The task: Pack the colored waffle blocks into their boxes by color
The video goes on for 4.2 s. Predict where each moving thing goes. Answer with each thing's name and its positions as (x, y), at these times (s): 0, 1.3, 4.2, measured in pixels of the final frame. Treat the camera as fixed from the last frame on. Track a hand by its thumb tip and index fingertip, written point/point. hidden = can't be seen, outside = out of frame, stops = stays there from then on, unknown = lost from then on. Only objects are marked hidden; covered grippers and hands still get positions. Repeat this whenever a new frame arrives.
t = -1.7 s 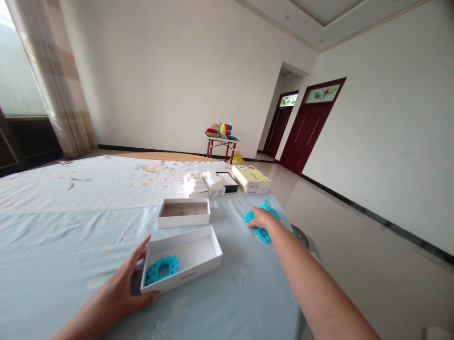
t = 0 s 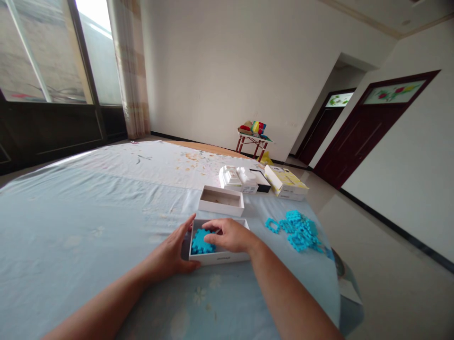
left hand: (193, 263)/(194, 216) (194, 249)/(191, 215) (192, 251)/(190, 217)
right hand: (205, 241)/(199, 227) (294, 213)/(296, 207) (299, 222)/(288, 210)

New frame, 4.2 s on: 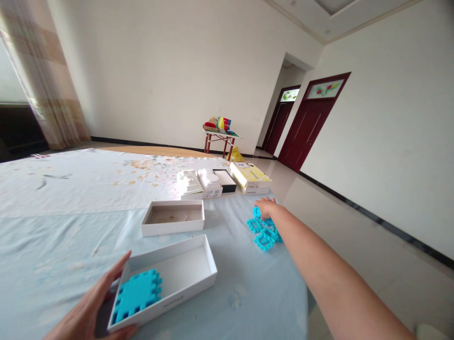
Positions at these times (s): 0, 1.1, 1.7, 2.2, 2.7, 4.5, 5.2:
blue rounded waffle blocks: (258, 212) (176, 276) (174, 279) stops
left hand: (127, 311)/(122, 259) (124, 324)/(125, 259) (125, 323)/(126, 259) (127, 313)/(128, 257) (131, 302)/(127, 254) (132, 303)/(127, 255) (131, 306)/(128, 255)
right hand: (265, 221)/(255, 210) (188, 288)/(163, 270) (187, 272)/(178, 275) (196, 252)/(183, 246) (280, 220)/(282, 215) (269, 232)/(265, 214) (260, 250)/(262, 233)

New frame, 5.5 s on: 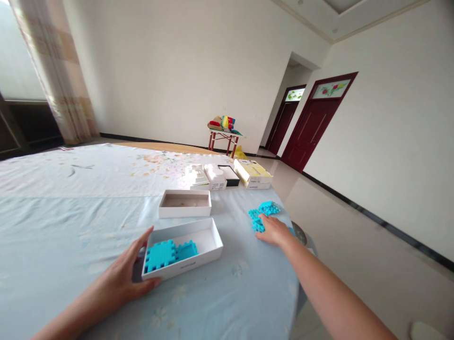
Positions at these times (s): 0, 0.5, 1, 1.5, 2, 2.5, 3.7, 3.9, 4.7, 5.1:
stack of blue window waffle blocks: (258, 225) (238, 227) (237, 224) (238, 224) (238, 229) (225, 213) (187, 251) (187, 251) (187, 251) hidden
blue square frame waffle block: hidden hidden (233, 235) (233, 235) (233, 235) (233, 235) (233, 235) (233, 235) (190, 240) (187, 246)
right hand: (258, 234)/(260, 221) (240, 240)/(234, 219) (234, 235)/(233, 215) (235, 233)/(236, 214) (237, 243)/(235, 219) (228, 228)/(223, 204) (197, 241)/(183, 232) (220, 215)/(215, 206) (201, 253)/(187, 230) (205, 231)/(197, 217)

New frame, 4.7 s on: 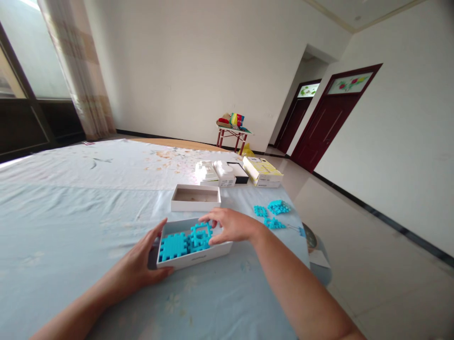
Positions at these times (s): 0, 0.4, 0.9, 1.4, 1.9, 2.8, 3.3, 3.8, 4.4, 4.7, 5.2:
blue triangular waffle block: (275, 224) (275, 224) (272, 223) (265, 223) (258, 231) stops
bunch of small blue waffle blocks: (279, 207) (279, 207) (279, 207) (279, 207) (277, 206) (256, 206) (262, 204) (260, 209) stops
right hand: (212, 246)/(199, 223) (216, 225)/(208, 211) (280, 229)/(271, 216) (271, 232)/(264, 220) (277, 197)/(281, 193) (256, 204)/(253, 199) (277, 192)/(269, 190) (261, 197)/(262, 200) (254, 212)/(258, 199) (255, 212)/(258, 201) (259, 208)/(259, 201)

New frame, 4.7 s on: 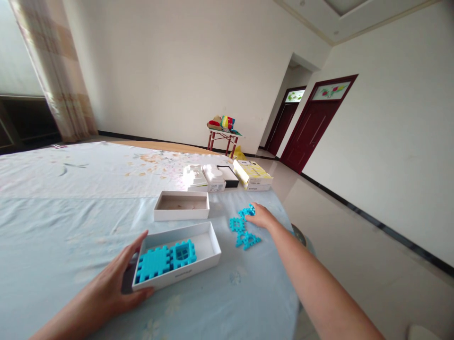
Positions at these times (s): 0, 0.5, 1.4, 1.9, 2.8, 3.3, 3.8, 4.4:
bunch of small blue waffle blocks: (248, 212) (250, 212) (256, 209) (259, 209) (260, 212) (259, 212) (260, 211) (182, 226)
left hand: (146, 279)/(146, 233) (145, 278)/(145, 233) (145, 279)/(146, 233) (145, 279)/(146, 233) (146, 279)/(146, 234) (148, 278)/(146, 233) (147, 281)/(145, 235) (144, 288)/(145, 235)
right hand: (246, 218)/(249, 205) (250, 214)/(250, 206) (257, 212)/(259, 198) (259, 213)/(260, 202) (262, 213)/(260, 206) (260, 219)/(260, 208) (265, 212)/(263, 207) (192, 230)/(185, 217)

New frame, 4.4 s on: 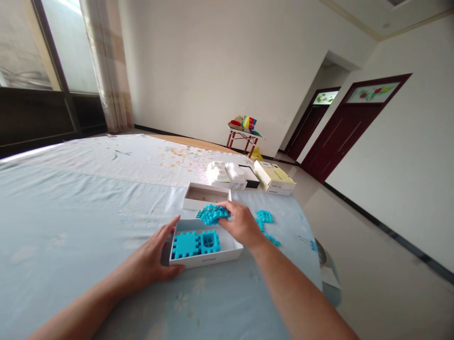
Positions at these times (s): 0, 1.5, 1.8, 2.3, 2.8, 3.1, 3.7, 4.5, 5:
bunch of small blue waffle blocks: (213, 214) (202, 224) (203, 225) (199, 226) stops
left hand: (177, 263)/(179, 217) (177, 265)/(185, 222) (177, 264)/(185, 222) (177, 264)/(186, 222) (178, 266)/(188, 231) (179, 265)/(189, 231) (177, 262)/(187, 227) stops
right hand: (220, 220)/(214, 207) (220, 218)/(216, 215) (219, 224)/(215, 222) (210, 229)/(208, 227) (208, 228)/(207, 228) (218, 225)/(215, 224) (220, 226)/(218, 224) (205, 228)/(209, 226) (213, 224)/(208, 221)

